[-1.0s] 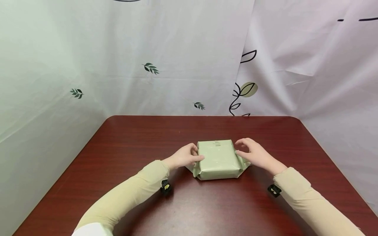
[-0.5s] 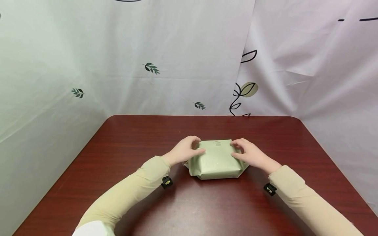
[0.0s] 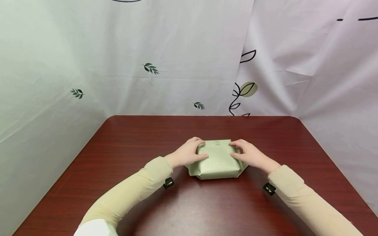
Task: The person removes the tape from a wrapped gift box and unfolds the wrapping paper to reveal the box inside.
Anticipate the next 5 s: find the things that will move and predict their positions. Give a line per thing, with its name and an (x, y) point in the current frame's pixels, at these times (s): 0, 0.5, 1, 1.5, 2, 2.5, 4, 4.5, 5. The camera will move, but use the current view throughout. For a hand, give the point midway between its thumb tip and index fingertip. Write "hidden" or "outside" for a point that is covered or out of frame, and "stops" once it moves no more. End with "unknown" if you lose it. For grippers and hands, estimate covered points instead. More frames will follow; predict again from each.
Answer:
green and peach wrapping paper: (217, 159) (217, 160) (217, 162) (219, 167) (219, 162) (220, 183) (221, 185) (220, 183) (220, 182)
left hand: (204, 150) (204, 153) (204, 153) (204, 153) (204, 153) (204, 153) (204, 153) (204, 153) (203, 162)
right hand: (229, 150) (230, 153) (232, 159) (236, 172) (241, 196) (243, 214) (237, 220) (234, 176) (234, 165)

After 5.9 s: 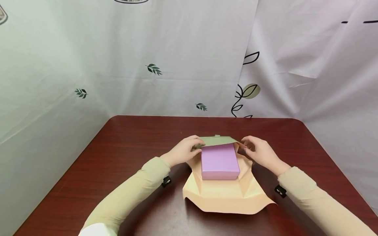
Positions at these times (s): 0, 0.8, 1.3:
left hand: (201, 149) (198, 141) (200, 143)
right hand: (242, 147) (244, 134) (240, 131)

